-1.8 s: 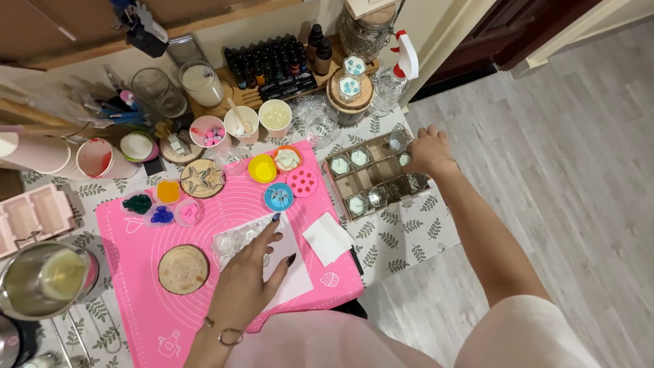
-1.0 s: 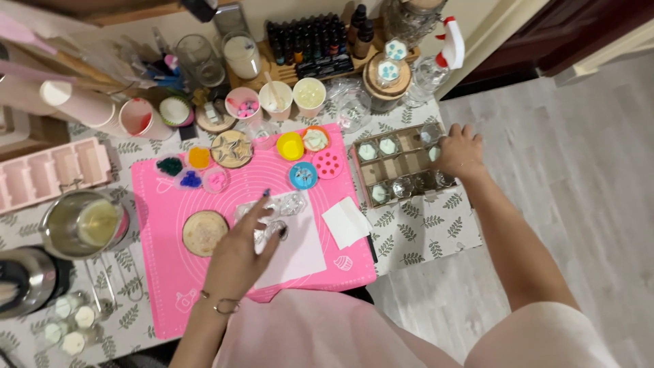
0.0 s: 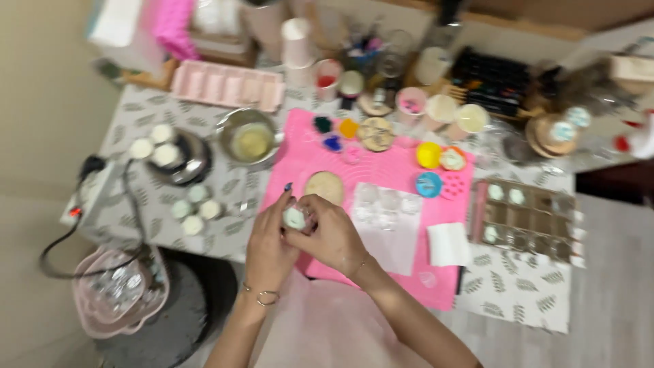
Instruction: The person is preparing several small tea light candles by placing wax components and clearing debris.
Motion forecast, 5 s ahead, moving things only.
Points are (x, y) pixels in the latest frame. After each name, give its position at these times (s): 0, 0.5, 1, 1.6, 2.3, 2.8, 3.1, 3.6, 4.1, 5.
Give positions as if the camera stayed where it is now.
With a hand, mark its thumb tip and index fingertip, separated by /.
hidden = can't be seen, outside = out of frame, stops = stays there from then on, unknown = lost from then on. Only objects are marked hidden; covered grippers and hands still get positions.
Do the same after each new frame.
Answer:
pale green hexagonal glass candle: (295, 218) (145, 211) (167, 202) stops
pale green hexagonal glass candle: (496, 192) (496, 192) (496, 192) (496, 192) (501, 200) (383, 205) (230, 218) (169, 229) (174, 226) (183, 220)
pale green hexagonal glass candle: (516, 196) (516, 196) (516, 196) (516, 196) (516, 196) (516, 196) (516, 196) (516, 196) (516, 196) (537, 202)
left hand: (299, 230)/(288, 191) (161, 212)/(139, 201) (157, 198)/(140, 192) (351, 201)/(341, 167) (377, 205)/(364, 176) (372, 234)/(363, 191) (250, 223)/(221, 201) (180, 233)/(149, 219) (176, 201)/(148, 180) (403, 211)/(401, 186)
right hand: (291, 238)/(302, 212) (232, 248)/(236, 229) (305, 240)/(306, 231) (504, 210)/(525, 194) (494, 206)/(515, 203) (379, 220)/(386, 192) (257, 227)/(254, 193) (306, 214)/(305, 205) (455, 228)/(469, 221) (529, 208)/(554, 204)

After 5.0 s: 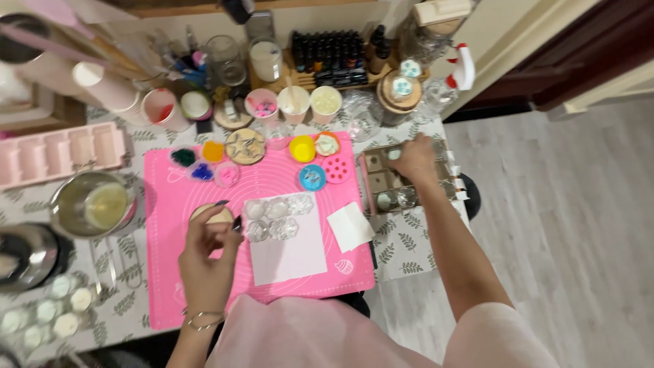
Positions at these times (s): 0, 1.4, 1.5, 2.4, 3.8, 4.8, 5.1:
pale green hexagonal glass candle: (394, 154) outside outside hidden (8, 353) stops
folded white tissue: (350, 227) (350, 227) (350, 227) (350, 227) (308, 226) (170, 266) (178, 269)
left hand: (233, 235)/(219, 212) (0, 364)/outside (4, 360)/outside unknown
right hand: (388, 164)/(406, 152) outside/(99, 344) (104, 366)/(102, 340) outside (337, 231)/(334, 227) (305, 239)/(307, 231) (330, 236)/(336, 226)

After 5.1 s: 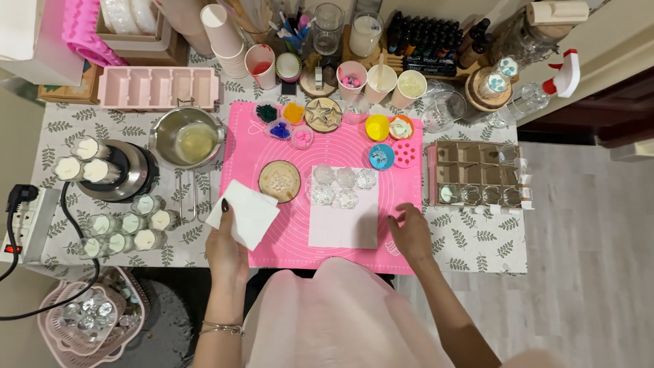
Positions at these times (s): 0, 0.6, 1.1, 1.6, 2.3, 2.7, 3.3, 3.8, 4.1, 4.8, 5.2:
folded white tissue: (244, 214) (224, 208) (215, 210) (253, 190) (220, 195) (234, 208) (232, 216) (266, 219) (285, 224) (297, 223) (342, 225)
clear hexagonal glass cup: (323, 176) (319, 174) (321, 167) (256, 166) (209, 175) (214, 189) (208, 205) (261, 196) (289, 195) (305, 204) (370, 214)
left hand: (227, 210)/(233, 201) (200, 210)/(213, 201) (180, 213)/(195, 203) (207, 186)/(232, 175) (130, 183)/(189, 169) (180, 193)/(209, 178) (184, 198)/(210, 185) (229, 203)/(257, 192) (261, 205)/(282, 195) (270, 200)/(296, 197) (345, 204)/(358, 200)
right hand: (389, 217)/(397, 209) (311, 182)/(327, 162) (309, 179)/(327, 160) (242, 178)/(244, 141) (177, 203)/(162, 155) (176, 220)/(154, 169) (174, 235)/(146, 187) (246, 231)/(234, 183) (293, 217)/(281, 181) (306, 236)/(294, 191) (385, 244)/(381, 208)

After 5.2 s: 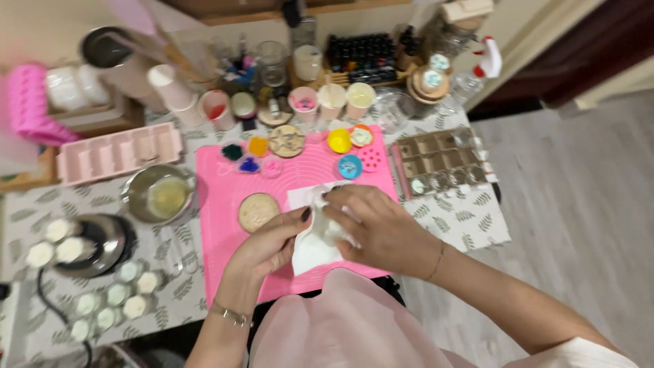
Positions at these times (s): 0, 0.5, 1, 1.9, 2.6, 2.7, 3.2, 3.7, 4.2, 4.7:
folded white tissue: (315, 237) (289, 190) (259, 207) (235, 219) (207, 231) (203, 238) (194, 231) (194, 231) outside outside
clear hexagonal glass cup: (329, 220) (421, 146) (403, 142) stops
clear hexagonal glass cup: hidden (331, 190) (331, 190) (262, 193) (194, 223) (186, 236) (180, 220) (179, 226) outside outside
left hand: (305, 217)/(318, 210) (277, 182)/(289, 174) (247, 211)/(254, 198) (208, 227)/(223, 210) (183, 221)/(200, 208) (169, 223)/(194, 210) (157, 225)/(188, 207) (164, 233)/(185, 207) outside outside
right hand: (341, 243)/(326, 212) (420, 154)/(427, 138) (363, 182)/(358, 161) (281, 205)/(269, 171) (217, 239)/(206, 206) (215, 233)/(206, 210) (228, 222)/(223, 206) (190, 243)/(193, 204) outside outside

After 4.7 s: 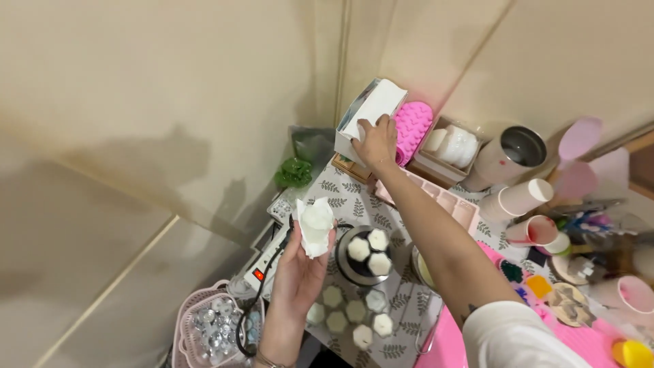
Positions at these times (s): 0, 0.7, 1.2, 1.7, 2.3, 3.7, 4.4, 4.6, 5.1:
folded white tissue: (315, 226) (328, 228) (472, 318) outside outside hidden outside outside outside
clear hexagonal glass cup: (317, 219) (330, 220) hidden hidden hidden hidden outside outside outside
large white tissue sheet: (376, 106) (400, 73) (473, 267) outside outside outside outside outside outside
left hand: (292, 226)/(315, 213) (310, 220)/(335, 211) (464, 289)/(485, 285) outside outside outside outside outside outside
right hand: (353, 142)/(359, 123) (437, 68)/(441, 67) (515, 342)/(528, 309) outside outside outside outside outside outside

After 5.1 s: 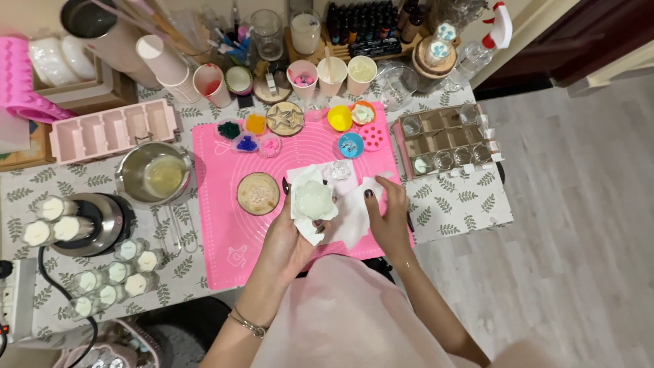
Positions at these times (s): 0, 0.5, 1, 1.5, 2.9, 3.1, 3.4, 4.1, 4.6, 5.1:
folded white tissue: (311, 205) (366, 207) (347, 188) (293, 190) (222, 231) (253, 230) (278, 216) (254, 225) (187, 236) (152, 243)
clear hexagonal glass cup: (313, 198) (375, 195) (450, 113) (435, 117) stops
large white tissue sheet: (358, 213) (383, 206) stops
faceted clear glass lid: (334, 194) (334, 194) (334, 194) (334, 194) (331, 193) (319, 196) (289, 214) (263, 216) (189, 225) (156, 233)
left hand: (289, 188)/(319, 181) (359, 185)/(373, 189) (341, 173)/(353, 176) (277, 183)/(294, 177) (201, 227)/(221, 213) (226, 225)/(246, 211) (260, 213)/(287, 200) (240, 229)/(257, 215) (168, 241)/(189, 215) (130, 255)/(152, 237)
right hand: (365, 201)/(376, 179) (382, 209)/(395, 171) (450, 121)/(463, 99) (386, 163)/(390, 144) (322, 203)/(337, 186) (310, 212)/(323, 189) (274, 240)/(281, 204) (242, 251)/(228, 210) (163, 264)/(142, 226) (124, 267)/(91, 232)

